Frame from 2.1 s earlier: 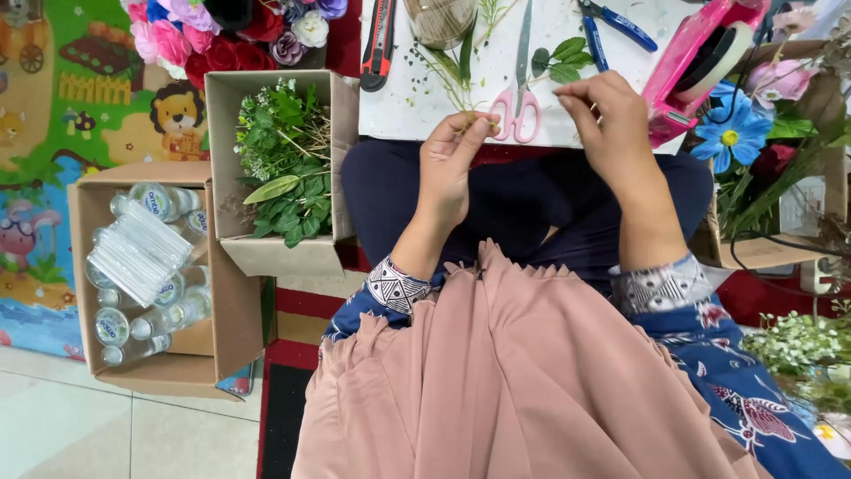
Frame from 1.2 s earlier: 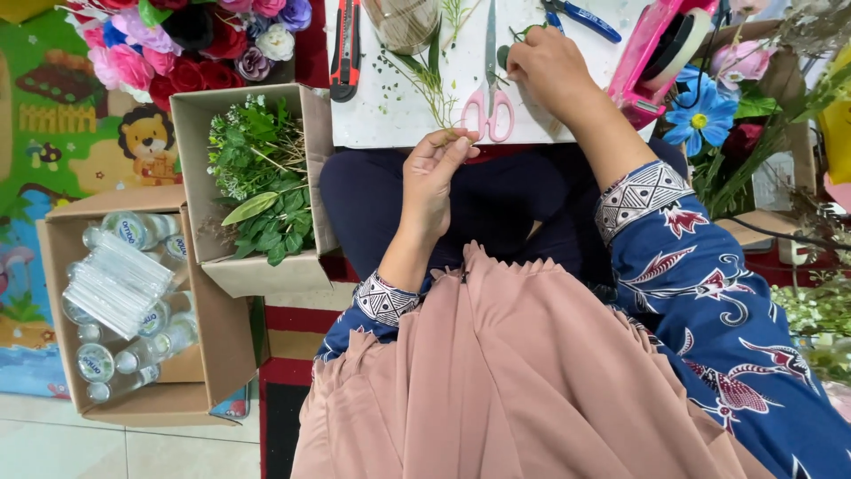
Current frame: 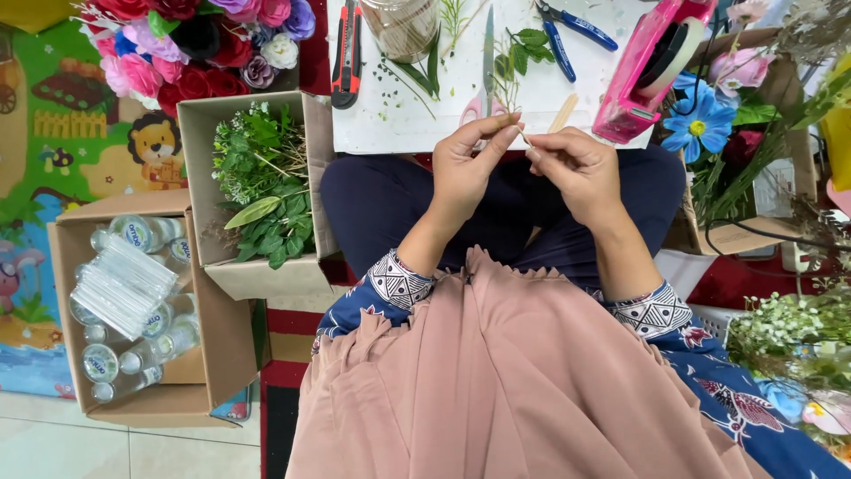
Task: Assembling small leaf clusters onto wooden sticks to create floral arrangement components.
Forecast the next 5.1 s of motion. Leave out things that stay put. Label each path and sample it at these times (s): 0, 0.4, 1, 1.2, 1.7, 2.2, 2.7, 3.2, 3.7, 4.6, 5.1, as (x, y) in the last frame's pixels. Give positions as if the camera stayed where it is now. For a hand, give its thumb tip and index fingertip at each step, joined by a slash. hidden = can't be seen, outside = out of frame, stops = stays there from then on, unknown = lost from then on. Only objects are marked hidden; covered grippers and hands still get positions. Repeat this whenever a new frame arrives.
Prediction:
thin yellow-green branched sprig: (507, 82) (527, 81) (537, 97) (532, 98) (495, 94) (497, 102) (548, 107) (578, 100) (595, 86) (667, 65) (659, 60)
short thin wooden stick: (527, 141) (528, 145) (524, 148) (522, 149) (519, 152) (507, 169) (518, 178) (537, 161) (556, 143) (628, 128) (627, 129)
left hand: (515, 129)/(514, 112) (527, 129)/(524, 110) (536, 141)/(531, 122) (532, 142)/(533, 133) (512, 139)/(515, 135) (507, 146)/(508, 140) (528, 154)/(522, 144) (540, 146)/(544, 138) (560, 128)/(561, 121) (630, 109)/(640, 99) (623, 109)/(632, 94)
right hand: (531, 153)/(532, 138) (531, 154)/(529, 139) (532, 150)/(532, 144) (529, 148)/(530, 145) (517, 159)/(517, 142) (514, 146)/(512, 138) (528, 157)/(532, 152) (540, 135)/(547, 129) (684, 94)/(683, 88) (676, 74)/(672, 81) (674, 84)/(670, 84)

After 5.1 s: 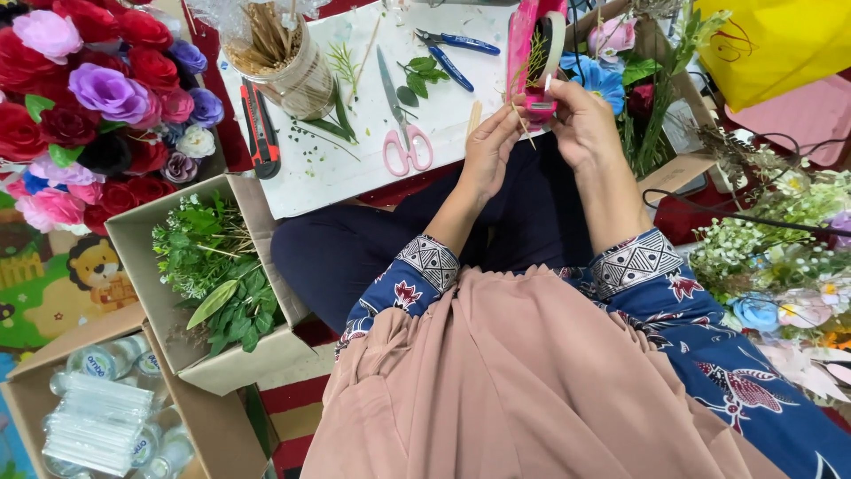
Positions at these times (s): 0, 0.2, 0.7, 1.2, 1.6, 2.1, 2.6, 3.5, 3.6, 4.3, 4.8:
thin yellow-green branched sprig: (531, 67) (531, 68) (528, 62) (534, 60) (545, 62) (510, 80) (494, 100) (497, 105) (505, 105) (516, 121) (513, 119)
short thin wooden stick: (527, 130) (528, 132) (530, 128) (531, 127) (526, 127) (483, 117) hidden hidden hidden hidden hidden
left hand: (516, 116)/(520, 99) (517, 116)/(522, 101) (519, 112)/(521, 99) (521, 110)/(524, 97) (525, 105)/(526, 95) (483, 123)/(483, 114) (474, 140)/(478, 131) (463, 140)/(473, 138) (468, 142)/(476, 138) (489, 157)/(492, 146) (477, 157)/(474, 141)
right hand: (547, 85)/(544, 86) (552, 89)/(549, 85) (545, 104)/(548, 111) (543, 104)/(544, 112) (545, 106)/(549, 113) (521, 149)/(523, 141) (484, 131)/(483, 128) (477, 134)/(485, 110) (478, 134)/(478, 121) (488, 155)/(486, 143) (478, 148)/(481, 141)

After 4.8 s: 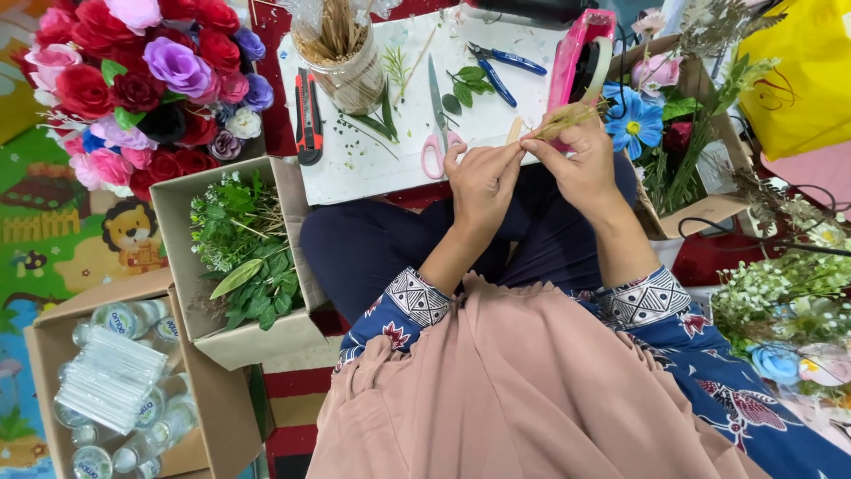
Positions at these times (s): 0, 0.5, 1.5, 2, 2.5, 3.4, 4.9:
thin yellow-green branched sprig: (561, 121) (555, 119) (561, 132) (562, 137) (560, 142) (531, 152) (479, 160)
left hand: (519, 154)/(519, 138) (516, 150)/(516, 136) (518, 152)/(521, 143) (516, 152)/(523, 131) (518, 152)/(526, 133) (518, 156)/(519, 146) (510, 161)/(512, 158)
right hand: (523, 144)/(527, 138) (513, 149)/(522, 136) (528, 148)/(534, 144) (530, 147)/(533, 140) (531, 149)/(534, 144) (529, 163)/(533, 158) (530, 160)/(534, 158)

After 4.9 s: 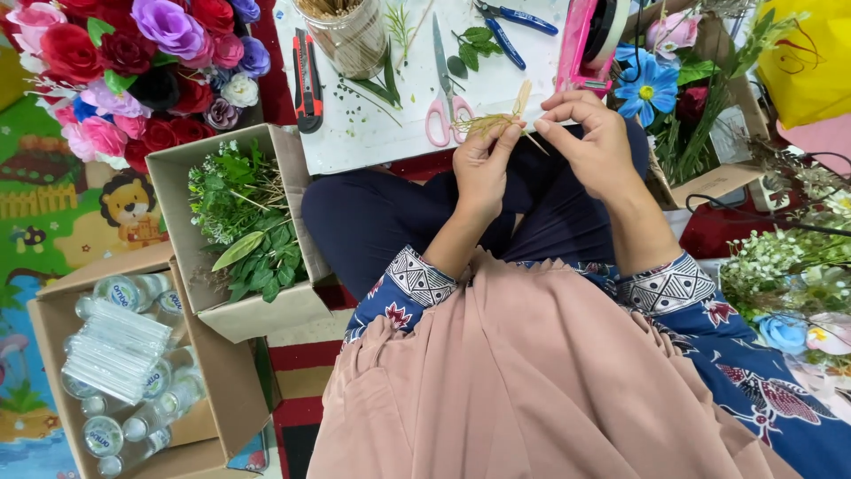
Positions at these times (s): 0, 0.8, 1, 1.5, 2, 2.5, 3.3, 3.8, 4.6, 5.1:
thin yellow-green branched sprig: (485, 124) (495, 120) (496, 110) (501, 100) (526, 76) (557, 65) (553, 101) (569, 81) (538, 99) (517, 86)
short thin wooden stick: (535, 141) (541, 140) (538, 129) (541, 116) hidden hidden hidden hidden hidden hidden
left hand: (518, 125)/(520, 121) (528, 125)/(532, 123) (530, 120)/(533, 115) (543, 123)/(527, 90) (556, 119)/(510, 77) (561, 126)/(517, 81) (561, 127)/(511, 69) (558, 126)/(513, 76) (549, 125)/(534, 86) (540, 127)/(536, 117)
right hand: (539, 123)/(543, 120) (555, 132)/(532, 142) (543, 138)/(532, 136) (549, 128)/(543, 128) (554, 119)/(557, 113) (560, 125)/(566, 119) (551, 136)/(554, 126) (543, 128)/(553, 126) (534, 140)/(535, 131) (528, 144)/(530, 138)

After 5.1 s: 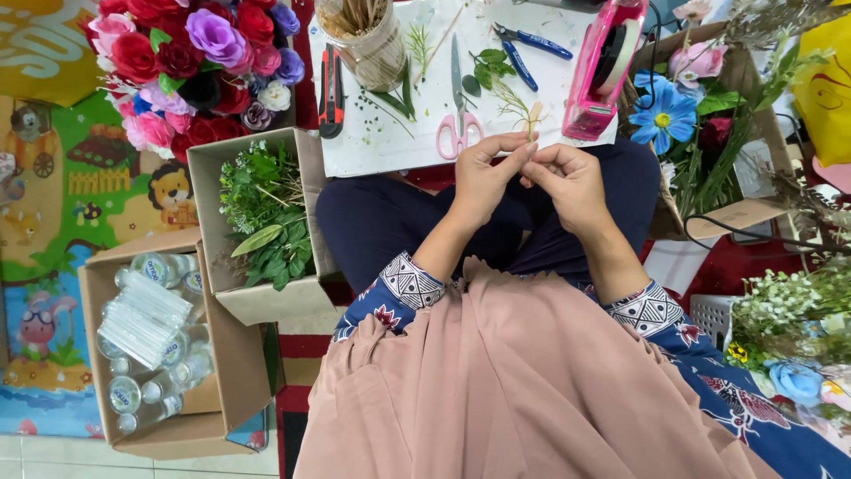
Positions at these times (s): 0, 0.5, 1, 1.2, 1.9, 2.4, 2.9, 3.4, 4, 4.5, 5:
thin yellow-green branched sprig: (516, 106) (503, 126) (479, 133) (473, 143) (342, 159) (209, 194) hidden hidden hidden hidden hidden
short thin wooden stick: hidden (521, 151) (499, 146) (496, 164) hidden hidden hidden hidden hidden hidden hidden
light green feathery sprig: (419, 45) (419, 45) (419, 45) (419, 45) (419, 45) (419, 45) (419, 45) (419, 45) (419, 45) (422, 51) (491, 43)
left hand: (535, 147)/(532, 137) (520, 162)/(520, 150) (497, 148)/(490, 125) (490, 146)/(487, 132) (361, 140)/(358, 133) (213, 184)/(214, 177) (250, 179)/(252, 178) (256, 180)/(247, 184) (433, 135)/(430, 131) (458, 88)/(438, 66) (496, 88)/(495, 61)
right hand: (524, 162)/(527, 157) (513, 175)/(512, 168) (500, 174)/(503, 165) (497, 182)/(496, 173) (514, 173)/(507, 161) (514, 169)/(512, 160) (524, 170)/(522, 162) (527, 175)/(521, 165) (522, 177)/(518, 165) (569, 168)/(563, 162) (558, 165)/(552, 157)

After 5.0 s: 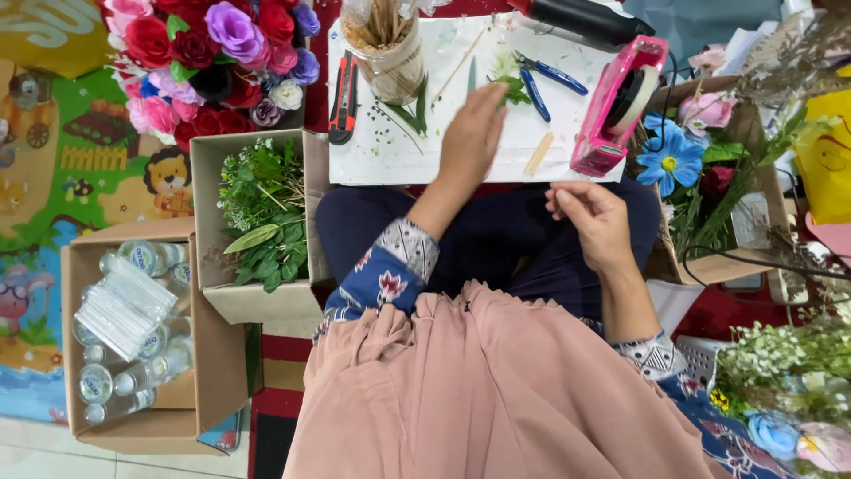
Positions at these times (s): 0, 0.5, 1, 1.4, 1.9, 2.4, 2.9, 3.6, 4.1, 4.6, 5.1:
light green feathery sprig: (504, 67) (556, 145) (526, 191) (518, 252) (523, 224) (532, 92) (522, 122) stops
left hand: (504, 111)/(507, 84) (536, 187)/(548, 172) (544, 214)/(522, 176) (518, 256)/(516, 242) (512, 227)/(509, 219) (515, 97)/(503, 65) (522, 119)/(524, 114) (515, 115)/(518, 112) (516, 111)/(512, 104) (525, 119)/(523, 113) (519, 117)/(518, 112)
right hand: (559, 195)/(553, 185) (549, 172)/(558, 159) (539, 194)/(547, 190) (522, 257)/(535, 231) (521, 219)/(523, 210) (529, 87)/(538, 84) (528, 112)/(536, 96) (531, 107)/(531, 94) (541, 110)/(520, 100) (545, 100)/(542, 108) (538, 99)/(532, 106)

